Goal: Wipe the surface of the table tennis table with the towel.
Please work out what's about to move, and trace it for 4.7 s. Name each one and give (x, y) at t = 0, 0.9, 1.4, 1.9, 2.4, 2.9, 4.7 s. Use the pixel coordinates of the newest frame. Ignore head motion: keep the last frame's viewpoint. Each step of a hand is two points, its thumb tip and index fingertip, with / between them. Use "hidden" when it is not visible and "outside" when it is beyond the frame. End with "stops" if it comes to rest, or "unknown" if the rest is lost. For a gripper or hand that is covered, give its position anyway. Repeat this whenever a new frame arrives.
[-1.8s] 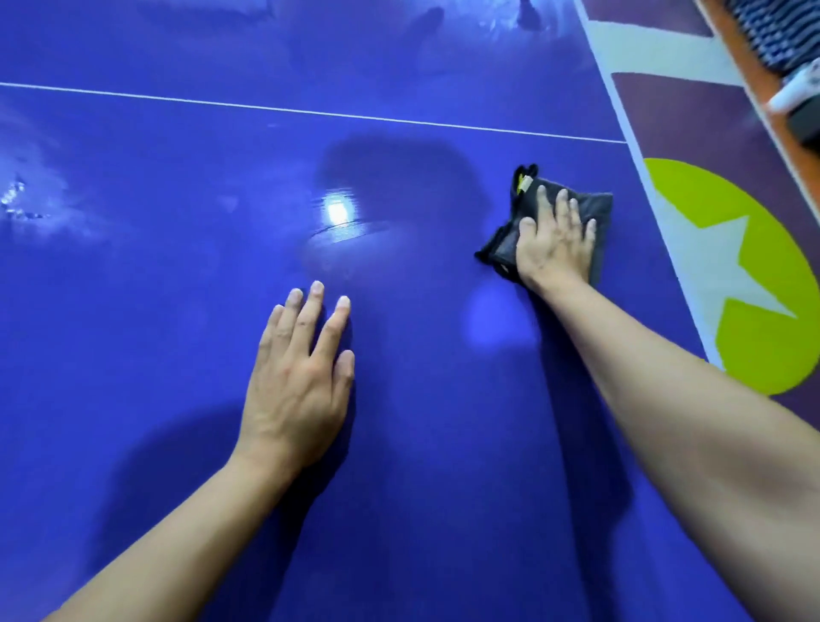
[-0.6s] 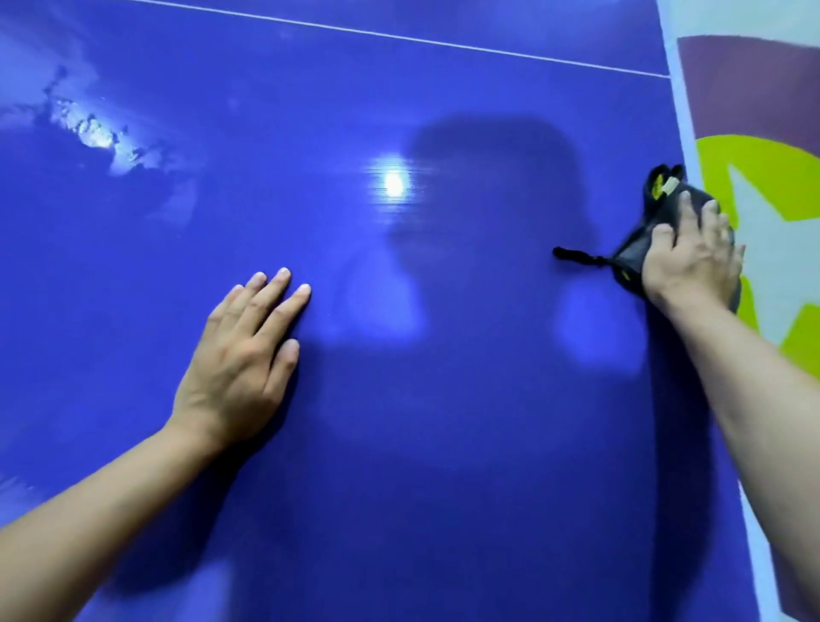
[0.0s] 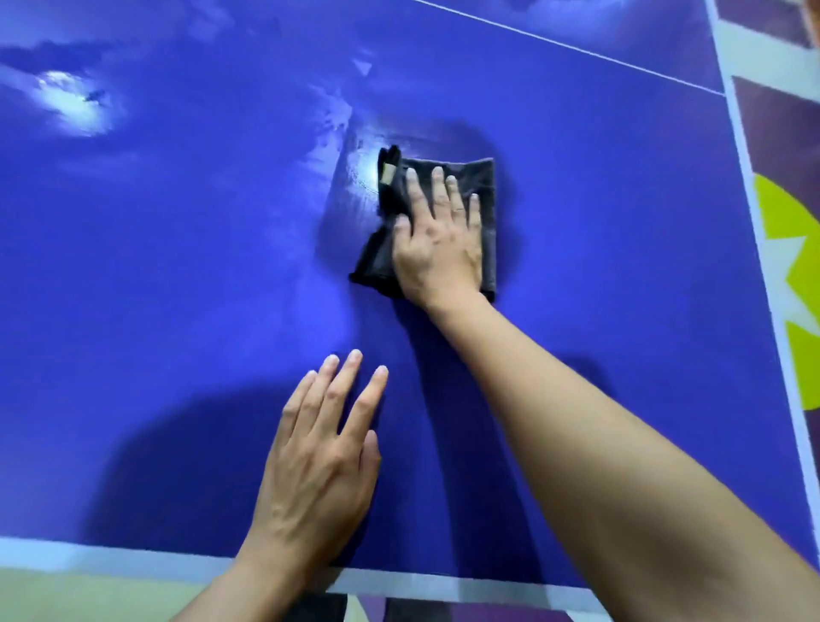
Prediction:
dark gray folded towel: (433, 228) (764, 371) (575, 348) (341, 363) (710, 445) (777, 507) (641, 531)
left hand: (363, 429)/(374, 370) (445, 468)/(443, 411) (350, 572)/(357, 502) (345, 599)/(347, 520) outside/(441, 544) outside/(452, 560) outside/(249, 574)
right hand: (404, 221)/(417, 177) (743, 358)/(761, 327) (547, 333)/(565, 288) (312, 367)/(307, 312) (692, 429)/(702, 382) (753, 490)/(770, 445) (618, 521)/(643, 468)

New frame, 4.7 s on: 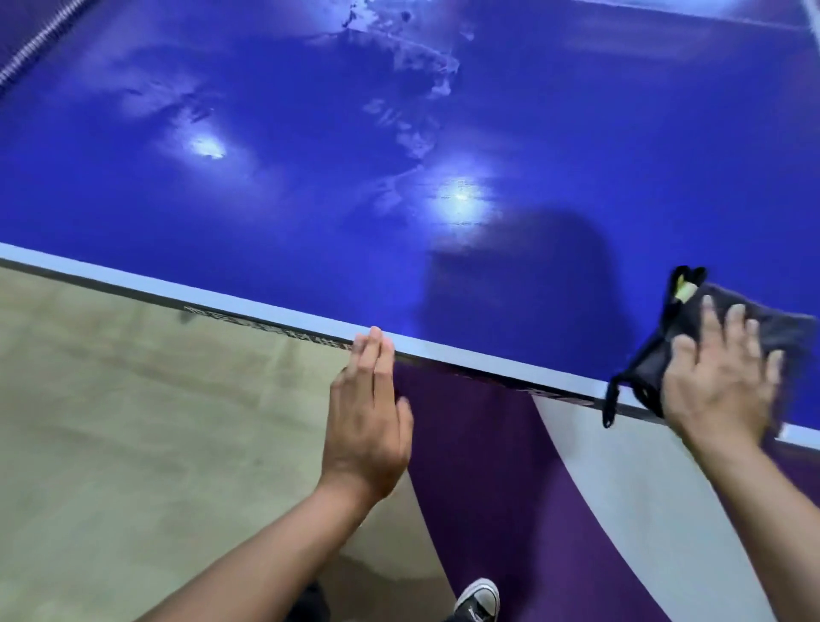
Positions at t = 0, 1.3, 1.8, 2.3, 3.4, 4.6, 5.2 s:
dark gray folded towel: (724, 363) (453, 81) outside (414, 60) (260, 261) (403, 17) outside
left hand: (398, 399)/(383, 340) (315, 119)/(320, 101) (320, 119)/(328, 94) (321, 117)/(327, 95) (166, 266)/(187, 245) (275, 19)/(284, 16) (269, 23)/(284, 18)
right hand: (697, 346)/(725, 314) (430, 66)/(447, 46) outside (391, 56)/(395, 35) (233, 254)/(249, 216) (383, 5)/outside outside

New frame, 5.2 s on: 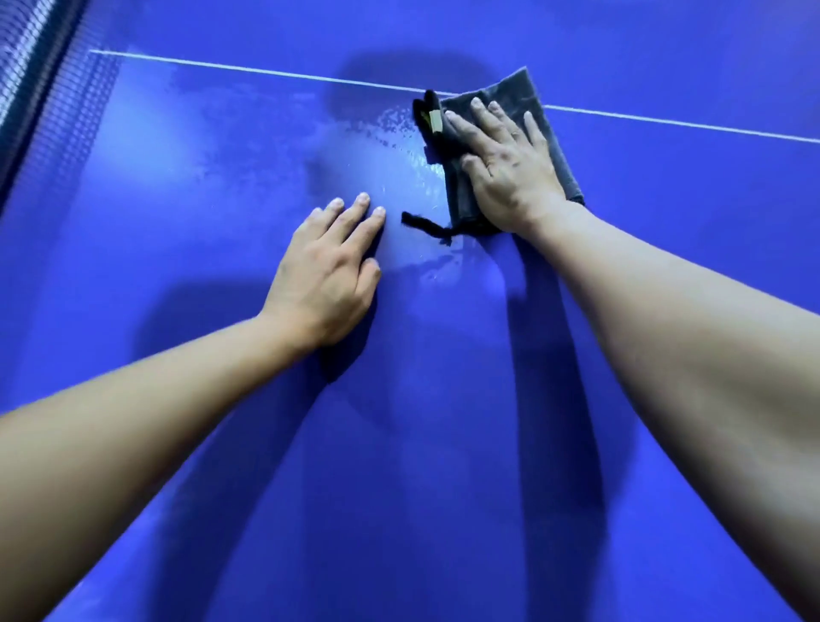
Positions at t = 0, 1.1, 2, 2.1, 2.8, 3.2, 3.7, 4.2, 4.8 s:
dark gray folded towel: (500, 156) outside (446, 364) (454, 310) (667, 192) (676, 188) (550, 232) (690, 302) (442, 351)
left hand: (367, 258)/(370, 214) outside (334, 519)/(341, 449) (356, 470)/(356, 406) (425, 393)/(421, 340) (421, 393)/(421, 337) (422, 394)/(418, 340) (410, 434)/(418, 373) outside/(381, 565)
right hand: (469, 158)/(452, 116) outside (411, 352)/(416, 297) (419, 298)/(426, 245) (644, 175)/(656, 138) (647, 166)/(674, 133) (522, 231)/(528, 182) (659, 287)/(689, 246) (409, 354)/(415, 297)

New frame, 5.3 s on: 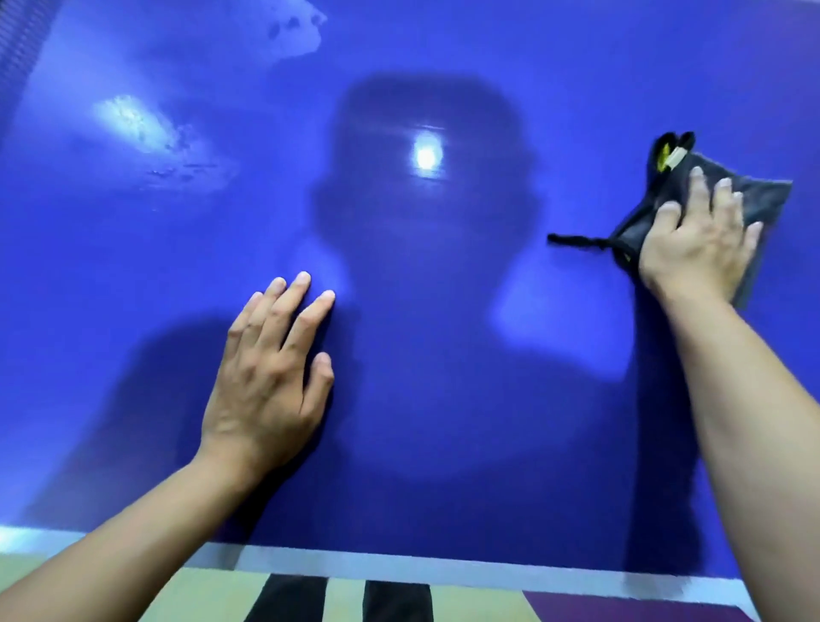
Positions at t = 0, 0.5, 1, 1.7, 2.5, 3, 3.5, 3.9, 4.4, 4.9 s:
dark gray folded towel: (698, 231) (333, 243) (576, 316) (343, 341) (208, 290) (283, 77) outside outside (120, 212) (15, 488)
left hand: (317, 352)/(321, 297) (248, 470)/(255, 400) (242, 489)/(253, 421) (202, 488)/(212, 423) (24, 381)/(55, 340) (28, 114)/(38, 87) (43, 102)/(55, 71) (39, 99)/(53, 71) outside/(4, 188) outside
right hand: (672, 209)/(702, 178) (291, 243)/(310, 188) (545, 302)/(571, 256) (288, 335)/(308, 275) (160, 277)/(191, 224) (246, 61)/(266, 21) outside outside (75, 219)/(68, 169) outside

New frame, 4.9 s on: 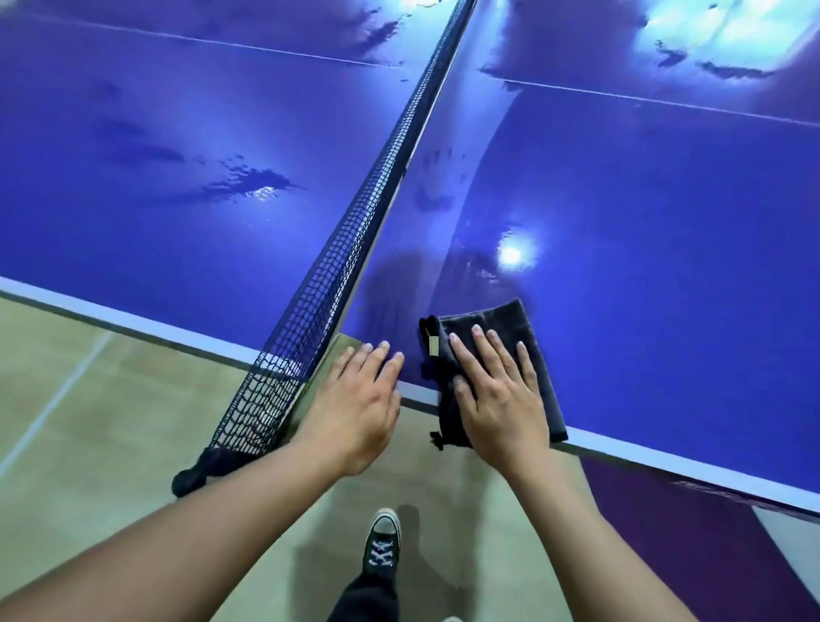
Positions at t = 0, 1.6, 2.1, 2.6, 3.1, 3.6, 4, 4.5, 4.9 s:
dark gray folded towel: (495, 375) (454, 162) (529, 137) (596, 114) (470, 103) (651, 119) (727, 134) (495, 101) (532, 107)
left hand: (398, 384)/(397, 348) (375, 181)/(379, 160) unknown
right hand: (461, 377)/(456, 337) (429, 154)/(429, 134) unknown

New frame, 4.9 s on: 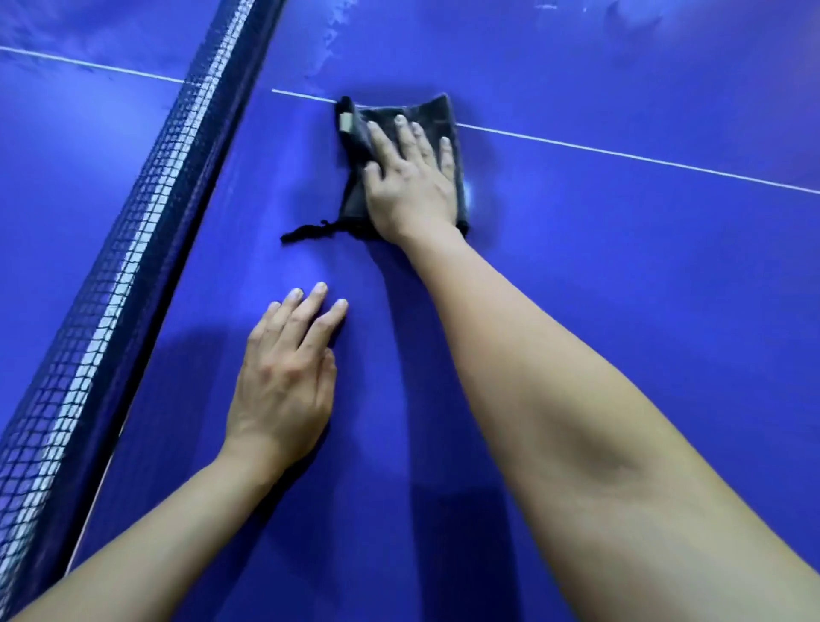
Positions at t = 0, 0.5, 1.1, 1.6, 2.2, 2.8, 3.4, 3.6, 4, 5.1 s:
dark gray folded towel: (401, 169) (746, 291) (365, 278) (344, 319) (748, 426) (272, 405) (382, 464) (609, 539) (744, 611) outside
left hand: (320, 348)/(334, 302) (330, 343)/(336, 307) (229, 557)/(233, 490) (229, 568)/(232, 493) (230, 567)/(231, 493) outside outside outside outside outside
right hand: (372, 165)/(375, 125) (716, 280)/(743, 252) (325, 279)/(341, 227) (305, 324)/(311, 269) (710, 409)/(738, 368) (227, 418)/(245, 353) (338, 472)/(359, 406) (566, 527)/(588, 465) (694, 592)/(736, 540) outside

